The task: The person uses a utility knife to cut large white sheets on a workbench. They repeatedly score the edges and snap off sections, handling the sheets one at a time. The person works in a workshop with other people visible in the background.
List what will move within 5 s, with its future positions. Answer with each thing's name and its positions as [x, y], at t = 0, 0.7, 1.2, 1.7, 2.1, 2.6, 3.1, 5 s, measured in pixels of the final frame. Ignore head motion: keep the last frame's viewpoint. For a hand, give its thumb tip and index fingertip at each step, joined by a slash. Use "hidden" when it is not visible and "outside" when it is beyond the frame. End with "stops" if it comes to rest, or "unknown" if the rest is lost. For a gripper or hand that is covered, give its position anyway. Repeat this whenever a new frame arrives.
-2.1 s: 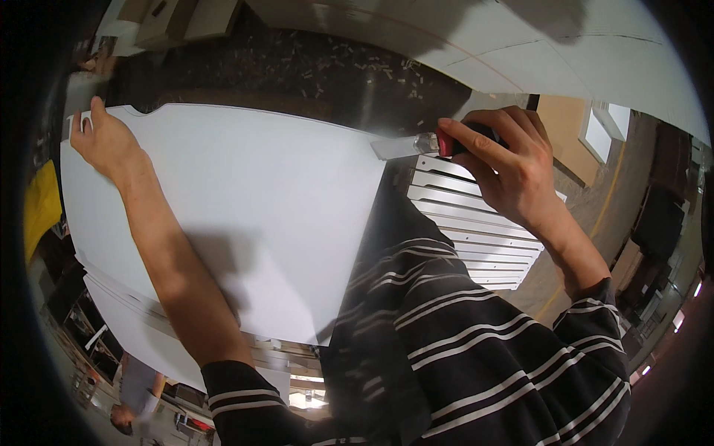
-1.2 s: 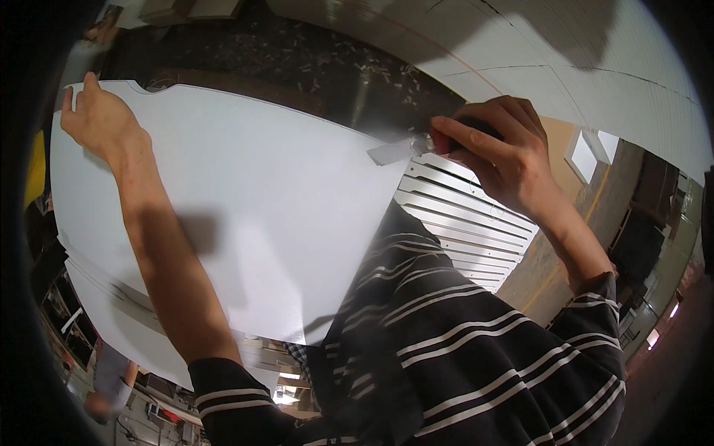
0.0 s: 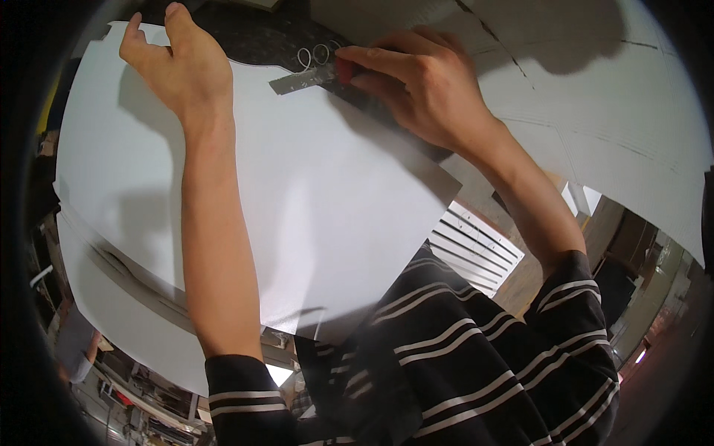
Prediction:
red and black utility knife: [343, 71] [345, 63] [339, 42] [368, 28] [344, 22] [295, 18] [292, 22] [126, 30]
large white notched panel: [262, 190] [244, 175] [256, 164] [276, 140] [270, 131] [263, 139] [256, 143] [179, 172]
left hand: [174, 9]/[137, 21] [126, 82]/[92, 107] [140, 59]/[102, 81] [157, 34]/[119, 58] [157, 33]/[116, 56] [148, 40]/[114, 61] [141, 45]/[110, 67] [229, 68]/[167, 40]
right hand: [365, 82]/[349, 56] [365, 77]/[338, 49] [355, 49]/[328, 31] [382, 35]/[355, 18] [363, 25]/[335, 6] [313, 28]/[295, 10] [309, 25]/[292, 7] [129, 29]/[131, 23]

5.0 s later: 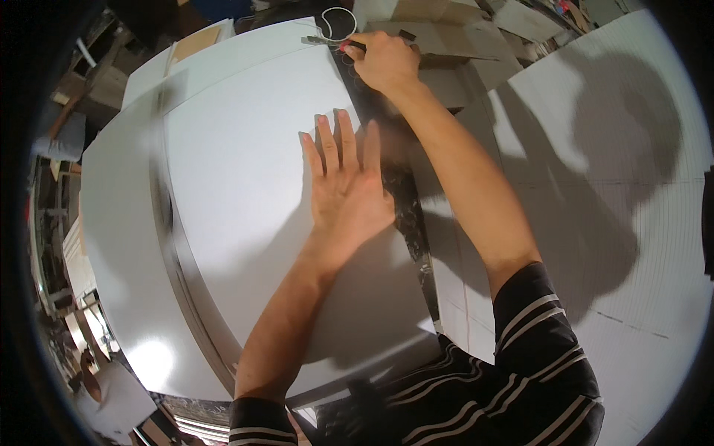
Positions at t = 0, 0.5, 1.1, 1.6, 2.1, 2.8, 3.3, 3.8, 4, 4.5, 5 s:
red and black utility knife: [345, 46] [391, 59] [415, 47] [419, 35] [417, 35] [422, 46] [416, 113] [367, 66] [363, 64] [356, 94] [373, 115]
large white notched panel: [284, 212] [290, 224] [295, 194] [290, 182] [291, 176] [291, 170] [304, 167] [302, 167] [301, 169] stops
left hand: [377, 188]/[370, 121] [380, 218]/[378, 159] [312, 102]/[298, 82] [317, 108]/[304, 86] [314, 108]/[303, 84] [305, 110]/[295, 88] [279, 102]/[275, 91] [268, 93]/[265, 87] stops
right hand: [348, 50]/[351, 44] [394, 56]/[393, 63] [397, 35]/[412, 49] [393, 32]/[427, 40] [391, 36]/[421, 42] [402, 71]/[425, 76] [397, 100]/[386, 86] [365, 74]/[356, 51] [366, 72]/[355, 50] [365, 105]/[344, 89] [383, 140]/[372, 114]

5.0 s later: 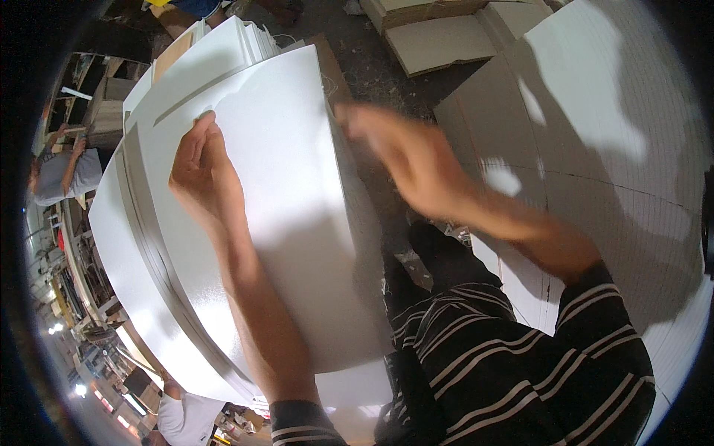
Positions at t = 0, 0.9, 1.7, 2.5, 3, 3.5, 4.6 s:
red and black utility knife: [348, 120] [372, 270] [390, 249] [439, 220] [492, 202] [473, 215] [481, 265]
large white notched panel: [276, 201] [277, 224] [292, 245] [353, 240] [381, 234] [374, 234] [347, 240]
left hand: [210, 128]/[212, 116] [205, 120]/[205, 110] [239, 131]/[216, 116] [298, 99]/[264, 79] [347, 76]/[312, 53] [348, 68]/[291, 53] [305, 84]/[247, 75]
right hand: [368, 149]/[345, 121] [363, 272]/[330, 265] [380, 236]/[366, 191] [450, 231]/[424, 228] [503, 222]/[487, 211] [488, 226]/[470, 220] [474, 264]/[442, 283]

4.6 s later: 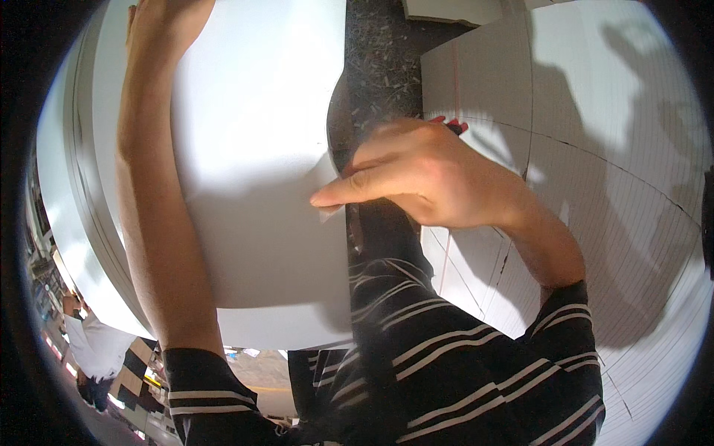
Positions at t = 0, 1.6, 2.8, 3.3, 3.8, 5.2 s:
red and black utility knife: [374, 176] [334, 130] [387, 330] [360, 155] [389, 318] [402, 143]
large white notched panel: [234, 134] [237, 134] [233, 128] [235, 139] [237, 148] [170, 432]
right hand: [368, 177]/[308, 185] [345, 131]/[302, 99] [369, 334]/[341, 337] [336, 165]/[295, 150] [361, 333]/[338, 339] [370, 165]/[390, 113]

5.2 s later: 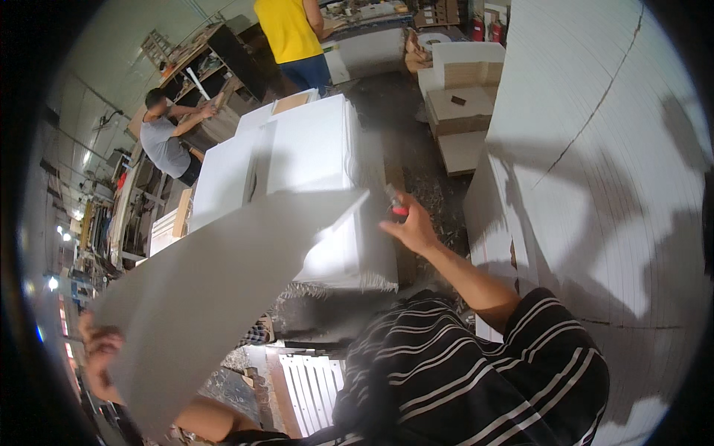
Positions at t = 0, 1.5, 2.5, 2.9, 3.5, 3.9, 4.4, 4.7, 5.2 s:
red and black utility knife: [398, 206] [413, 299] [405, 327] [389, 317] [394, 321] [395, 322] [399, 314] [402, 302] [401, 278]
large white notched panel: [206, 290] [329, 212] [345, 229] [344, 229] [341, 229] [342, 231] [344, 236] stops
left hand: [115, 353]/[106, 339] [339, 80]/[335, 72] [329, 114]/[334, 106] [364, 128]/[356, 111] [363, 125]/[355, 108] [363, 129]/[356, 111] [368, 135]/[365, 114] [368, 142]/[365, 125] [369, 144]/[367, 127]
right hand: [385, 219]/[389, 191] [396, 295]/[403, 287] [394, 337]/[410, 323] [386, 336]/[392, 314] [392, 340]/[400, 321] [391, 338]/[401, 318] [401, 332]/[407, 312] [404, 319]/[408, 300] [407, 296]/[408, 278]

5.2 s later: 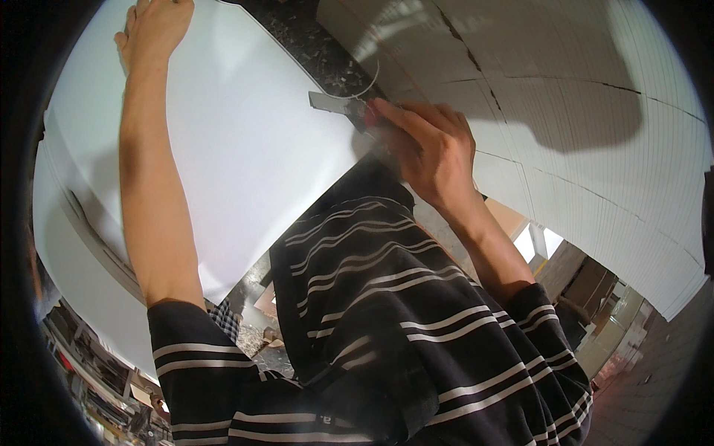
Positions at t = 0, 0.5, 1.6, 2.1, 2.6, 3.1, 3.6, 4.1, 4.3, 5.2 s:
red and black utility knife: [369, 113] [338, 77] [282, 9] [274, 1] [281, 1] outside outside outside outside outside
large white notched panel: [226, 132] [223, 131] [208, 121] [207, 123] [205, 120] [203, 124] [204, 117] [200, 107] [201, 107] [197, 98]
left hand: outside outside [147, 14]/outside [142, 17]/outside unknown
right hand: [394, 131]/[382, 106] [362, 90]/[352, 66] [299, 14]/outside [295, 3]/outside [301, 1]/outside outside outside outside outside outside

